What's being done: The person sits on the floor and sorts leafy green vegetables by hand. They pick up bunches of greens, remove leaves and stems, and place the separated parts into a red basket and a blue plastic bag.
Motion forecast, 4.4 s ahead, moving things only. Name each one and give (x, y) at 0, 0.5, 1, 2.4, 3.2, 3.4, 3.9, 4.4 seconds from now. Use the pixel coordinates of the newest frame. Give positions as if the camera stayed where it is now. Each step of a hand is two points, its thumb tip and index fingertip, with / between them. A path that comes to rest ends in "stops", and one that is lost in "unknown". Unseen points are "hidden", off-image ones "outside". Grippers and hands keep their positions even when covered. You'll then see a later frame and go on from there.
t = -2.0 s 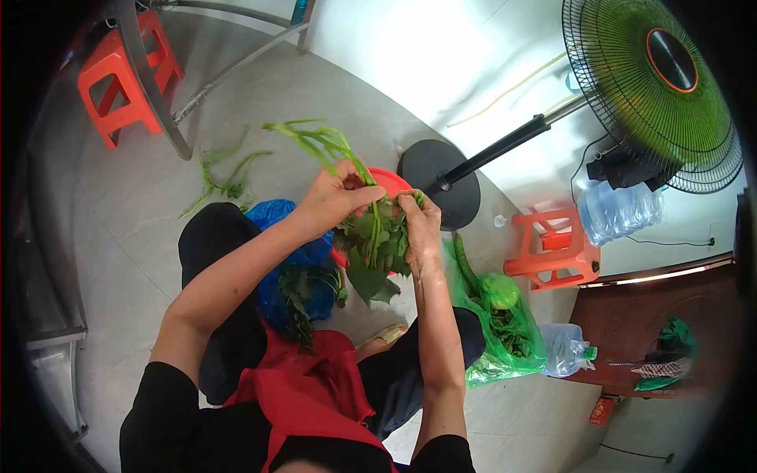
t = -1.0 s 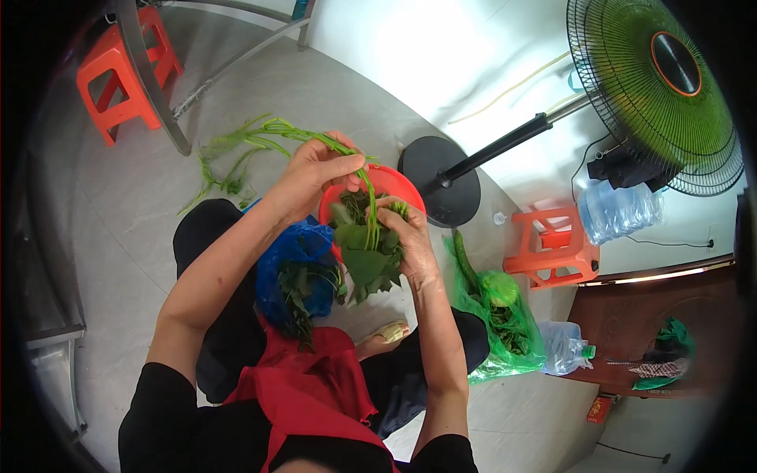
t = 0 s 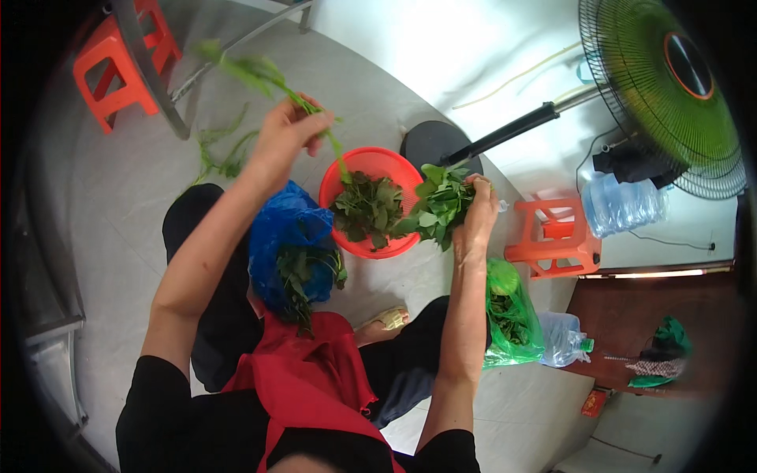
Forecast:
leafy green vine with long stems: (290, 97) (219, 139) (224, 143) hidden hidden hidden hidden hidden
bunch of leafy greens: (298, 278) (298, 278) (298, 278) (323, 238) (264, 237) (293, 207) (313, 166) (416, 200)
sprig of broad-leaved greens: hidden hidden hidden hidden (296, 298) (285, 270) (350, 286) (364, 286)
left hand: (329, 115)/(324, 110) (220, 119)/(207, 129) (308, 262)/(308, 260) (325, 232)/(317, 217) (315, 187)/(323, 175) (320, 171)/(331, 155) (327, 114)/(344, 109) (397, 162)/(404, 160)
right hand: (481, 180)/(469, 178) (385, 187)/(386, 180) (342, 277)/(342, 275) (376, 242)/(372, 205) (314, 301)/(316, 303) (321, 281)/(318, 286) (363, 279)/(367, 280) (471, 171)/(457, 165)

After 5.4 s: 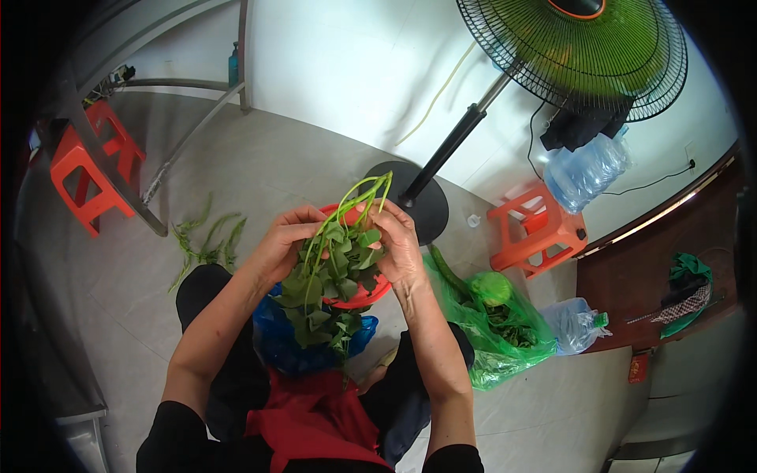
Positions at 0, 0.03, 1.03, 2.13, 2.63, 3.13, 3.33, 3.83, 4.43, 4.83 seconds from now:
bunch of leafy greens: (335, 246) (335, 246) (324, 243) (322, 232) (323, 236) (323, 238) (322, 244) stops
left hand: (321, 225)/(328, 222) (321, 226)/(328, 224) (313, 221)/(319, 220) (317, 229)/(312, 225) (321, 235)/(317, 228) (318, 240)/(312, 235) (316, 240)/(312, 237) (311, 235)/(318, 237) (313, 238)/(324, 239) (314, 237)/(326, 236)
right hand: (370, 210)/(359, 204) (370, 211)/(359, 204) (356, 221)/(348, 220) (364, 207)/(358, 210) (364, 210)/(360, 212) (362, 214)/(357, 218) (373, 211)/(366, 214) (346, 217)/(345, 213) (345, 219)/(338, 222) (333, 226)/(328, 232)

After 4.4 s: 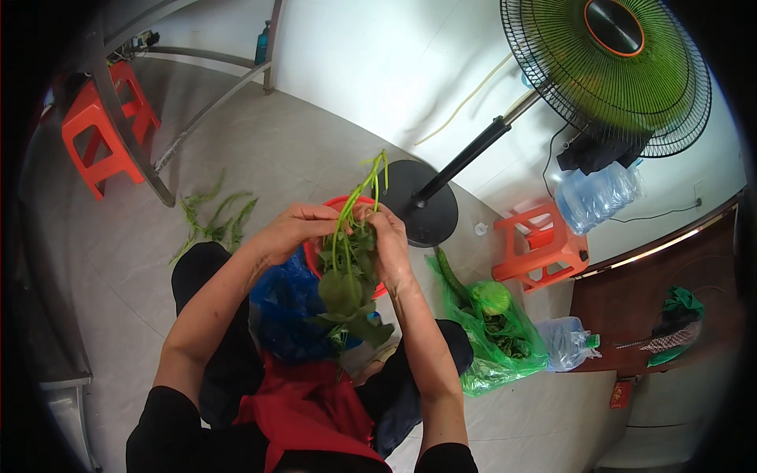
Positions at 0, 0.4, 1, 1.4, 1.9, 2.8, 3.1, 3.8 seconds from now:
bunch of leafy greens: (345, 234) (343, 238) (334, 260) (318, 253) (329, 253) (321, 238) (334, 234) (333, 234)
left hand: (335, 226)/(345, 228) (336, 225)/(347, 226) (336, 235)/(343, 243) (321, 225)/(329, 234) (329, 233)/(337, 240) (313, 215)/(316, 221) (330, 225)/(328, 223) (328, 222)/(322, 220)
right hand: (367, 211)/(360, 213) (357, 217)/(351, 222) (376, 227)/(374, 223) (356, 243)/(350, 243) (344, 239)/(339, 238) (431, 212)/(424, 209) (344, 221)/(345, 219) (400, 207)/(397, 206)

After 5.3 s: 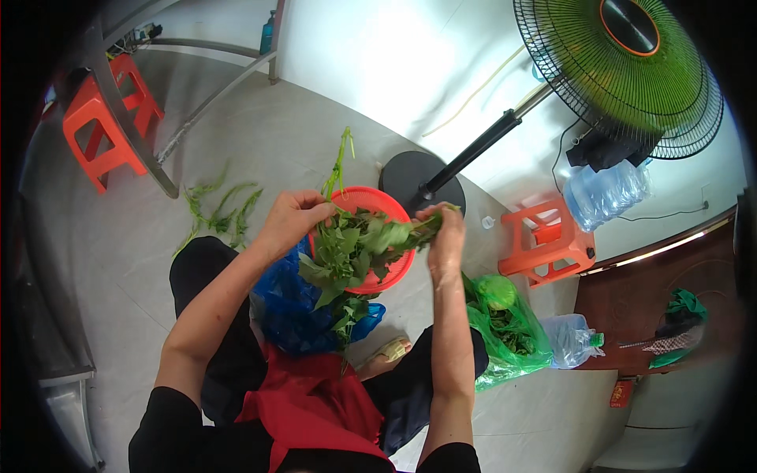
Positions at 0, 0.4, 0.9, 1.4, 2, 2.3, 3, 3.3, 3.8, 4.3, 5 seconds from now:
bunch of leafy greens: (337, 222) (331, 225) (342, 242) (332, 244) (331, 230) (332, 233) (337, 225) (346, 219) (341, 210) (285, 192) (318, 221)
left hand: (331, 207)/(332, 214) (330, 204)/(329, 213) (347, 211)/(345, 222) (342, 220)/(337, 229) (342, 204)/(340, 215) (348, 207)/(345, 218) (335, 206)/(338, 217) (346, 207)/(350, 216) (333, 201)/(338, 213) (283, 173)/(285, 189) (320, 186)/(320, 203)
right hand: (446, 207)/(438, 205) (418, 212)/(420, 212) (360, 233)/(362, 228) (363, 240)/(365, 237) (342, 236)/(349, 228) (349, 239)/(356, 235) (402, 222)/(396, 220) (345, 241)/(340, 233) (377, 223)/(370, 224) (435, 233)/(424, 240) (345, 243)/(350, 236)

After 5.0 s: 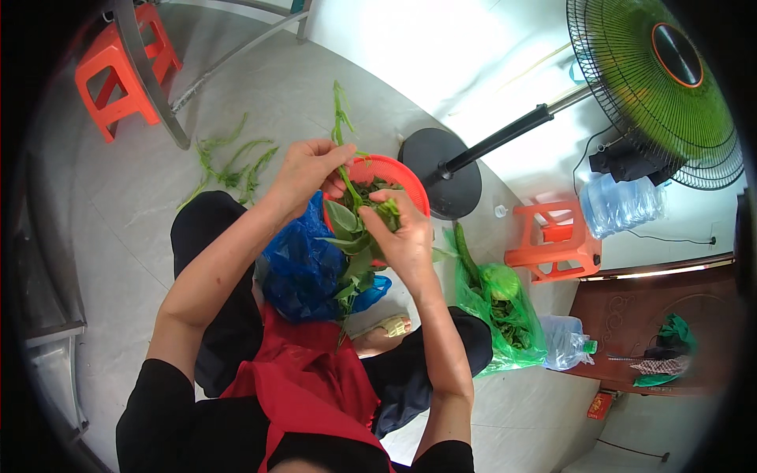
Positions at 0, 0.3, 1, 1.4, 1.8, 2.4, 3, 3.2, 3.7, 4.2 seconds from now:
bunch of leafy greens: (345, 183) (369, 191) (356, 159) (363, 164) (366, 169) (367, 174) (381, 178) (367, 166) (373, 160) (375, 159)
left hand: (353, 147)/(349, 165) (382, 176)/(381, 181) (374, 155)/(361, 160) (377, 157)/(358, 164) (376, 168)/(363, 175) (376, 157)/(371, 165) (386, 175)/(381, 181) (368, 144)/(359, 157) (375, 144)/(371, 156) (383, 167)/(381, 176)
right hand: (371, 210)/(377, 203) (380, 208)/(383, 202) (450, 190)/(442, 187) (369, 198)/(374, 190) (365, 205)/(376, 200) (427, 191)/(418, 192) (388, 196)/(379, 201) (437, 189)/(429, 189) (374, 204)/(363, 194) (437, 191)/(422, 187)

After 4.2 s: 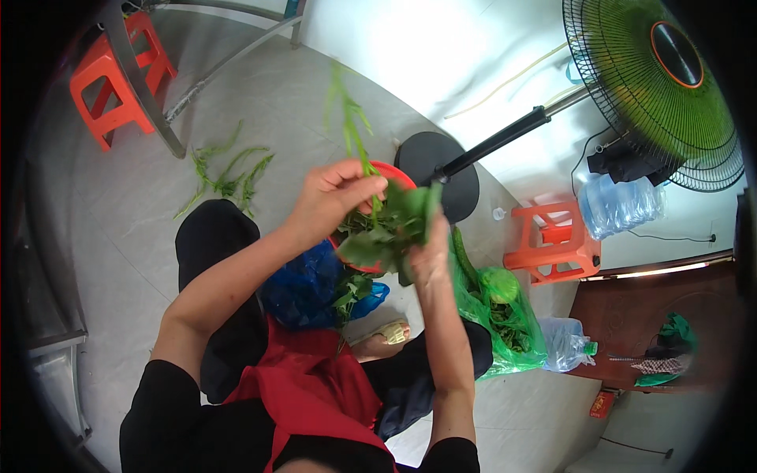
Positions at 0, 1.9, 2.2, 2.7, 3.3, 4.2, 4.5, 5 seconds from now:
bunch of leafy greens: (367, 171) (234, 189) hidden hidden hidden hidden hidden hidden
sprig of broad-leaved greens: (350, 296) (374, 296) (384, 277) (407, 247) (388, 231) (359, 242) (367, 238) (367, 234)
left hand: (376, 179)/(374, 187) (340, 274)/(348, 269) (391, 262)/(398, 252) (401, 232)/(402, 225) (385, 209)/(391, 206) (392, 199)/(389, 198) (387, 191)/(383, 189) (379, 176)/(363, 179)
right hand: (433, 199)/(418, 195) (407, 313)/(402, 324) (462, 265)/(442, 287) (473, 227)/(449, 250) (459, 202)/(464, 169) (388, 206)/(380, 213) (408, 195)/(400, 200) (370, 213)/(384, 206)

